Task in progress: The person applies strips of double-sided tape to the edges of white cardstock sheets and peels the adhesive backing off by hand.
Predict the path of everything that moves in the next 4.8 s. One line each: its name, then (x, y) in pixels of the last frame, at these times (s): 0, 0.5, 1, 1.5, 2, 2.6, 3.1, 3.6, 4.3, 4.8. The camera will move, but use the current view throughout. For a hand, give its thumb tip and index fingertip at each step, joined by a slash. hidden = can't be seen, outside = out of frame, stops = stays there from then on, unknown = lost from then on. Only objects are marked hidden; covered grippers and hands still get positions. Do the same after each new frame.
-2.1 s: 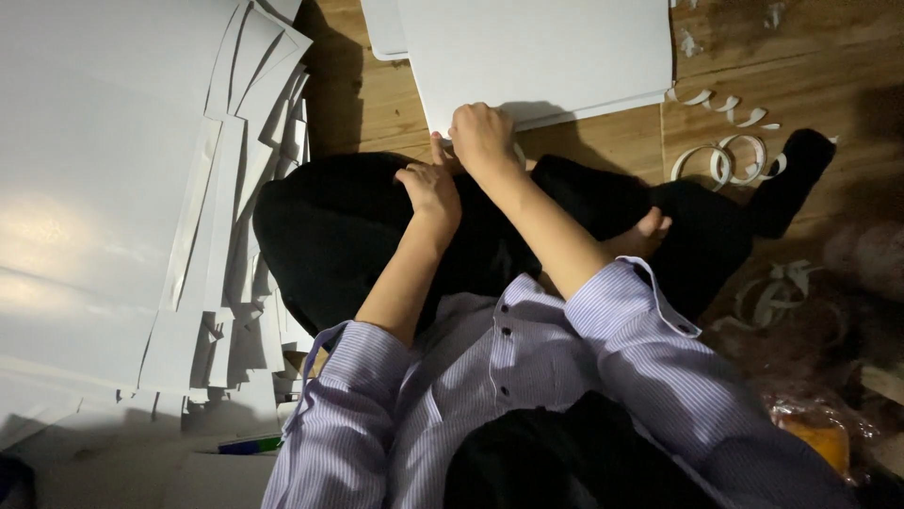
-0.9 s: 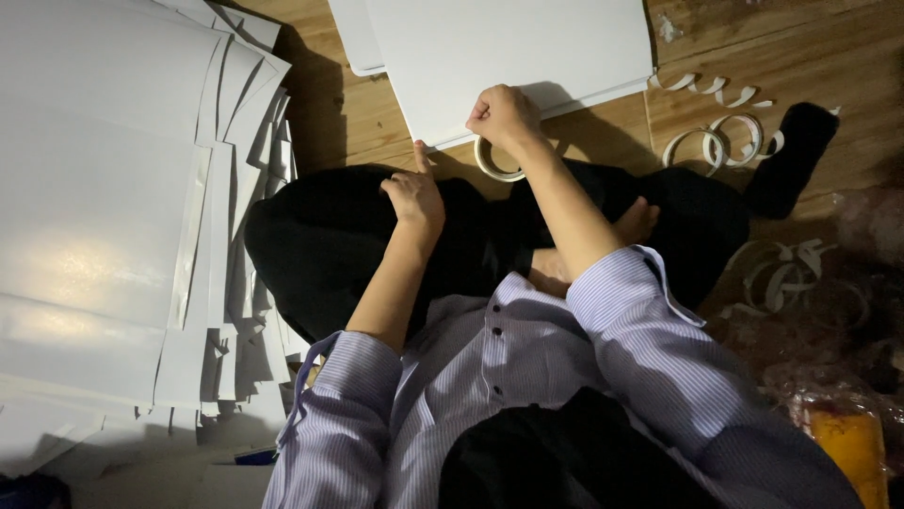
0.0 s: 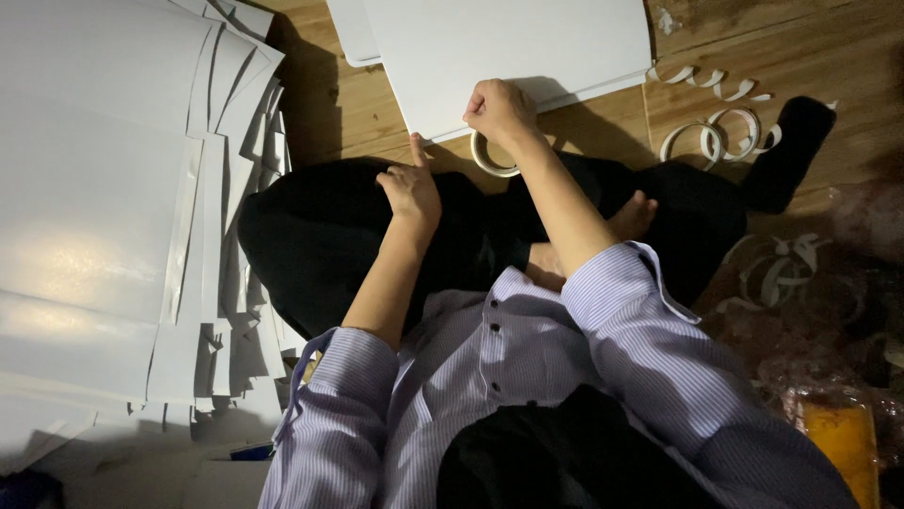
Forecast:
roll of double-sided tape: (497, 150) (496, 151) (496, 154) (493, 161) (557, 127) (554, 134) (551, 135) (550, 135) (561, 135) (628, 107)
left hand: (420, 184)/(413, 135) (422, 185)/(413, 135) (424, 185)/(412, 134) (473, 164)/(466, 117) (470, 176)/(460, 120) (473, 176)/(462, 119) (473, 178)/(462, 120) (474, 179)/(462, 119) (530, 160)/(521, 100) (525, 162)/(525, 100)
right hand: (468, 115)/(470, 116) (466, 117)/(469, 114) (467, 117)/(470, 116) (468, 113)/(473, 116) (520, 104)/(527, 105) (522, 104)/(525, 102) (524, 101)/(525, 101) (524, 101)/(525, 100) (530, 101)/(549, 85) (587, 84)/(594, 85)

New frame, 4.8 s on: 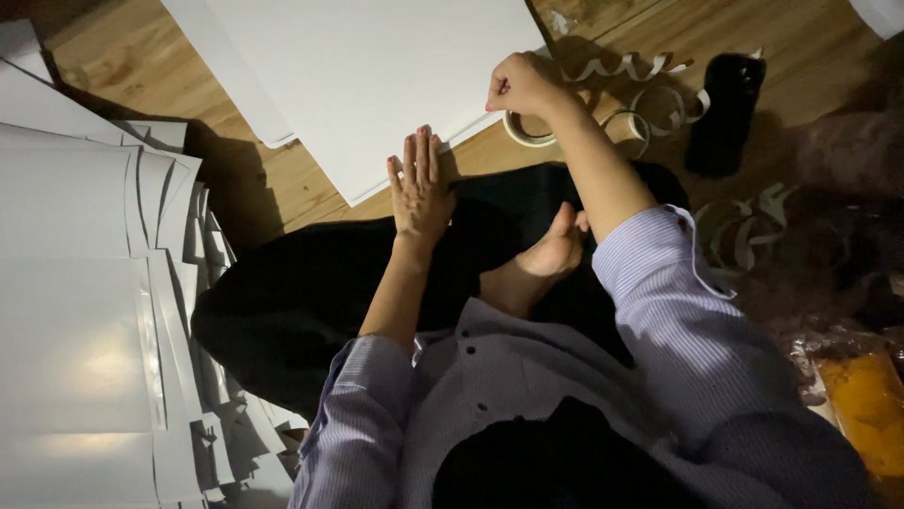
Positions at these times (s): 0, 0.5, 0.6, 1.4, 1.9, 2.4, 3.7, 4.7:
roll of double-sided tape: (531, 120) (530, 123) (530, 124) (529, 125) (529, 128) (527, 130) (600, 69) (597, 78)
left hand: (456, 193)/(433, 138) (457, 193)/(433, 137) (457, 193)/(434, 136) (457, 195)/(435, 138) (459, 194)/(435, 138) (490, 179)/(471, 115) (509, 186)/(496, 106) (509, 189)/(495, 107)
right hand: (486, 109)/(493, 108) (485, 108)/(491, 106) (486, 108)/(492, 101) (489, 109)/(494, 105) (490, 107)/(494, 105) (497, 100)/(495, 104) (564, 55)/(561, 60) (564, 56)/(562, 69)

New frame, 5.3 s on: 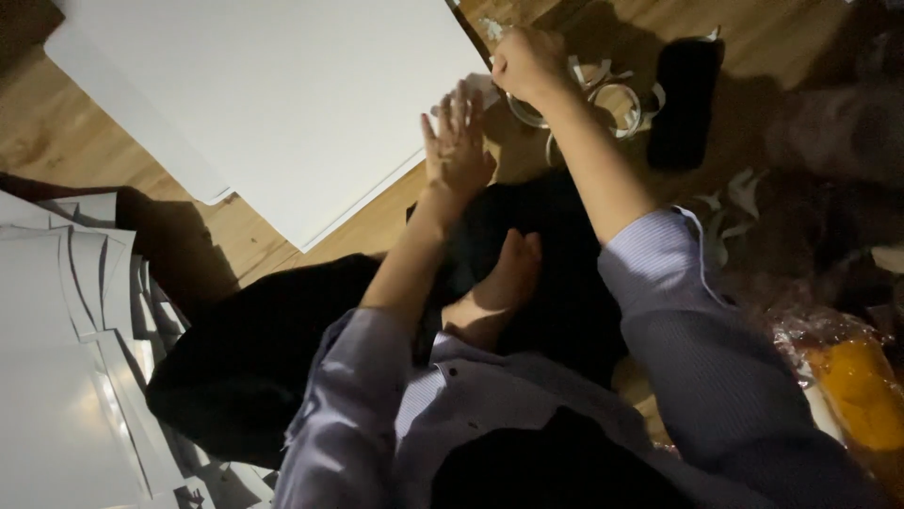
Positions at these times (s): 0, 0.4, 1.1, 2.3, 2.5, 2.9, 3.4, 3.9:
roll of double-sided tape: (533, 102) (532, 97) (519, 154) (498, 220) (494, 225) (491, 198) (492, 194) (414, 232)
white cardstock sheet: (297, 99) (297, 99) (284, 86) (260, 131) (243, 122) (269, 120) (230, 131) (274, 142)
left hand: (491, 157)/(476, 94) (485, 139)/(489, 92) (423, 152)/(409, 113) (273, 305)/(256, 310) (244, 293)/(197, 335) (316, 230)/(303, 238) (249, 234)/(214, 242) (208, 240)/(147, 220)
right hand: (498, 71)/(510, 86) (495, 78)/(494, 80) (478, 68)/(532, 9) (543, 147)/(494, 158) (507, 152)/(480, 168) (517, 129)/(498, 139) (495, 139)/(499, 141) (390, 229)/(392, 226)

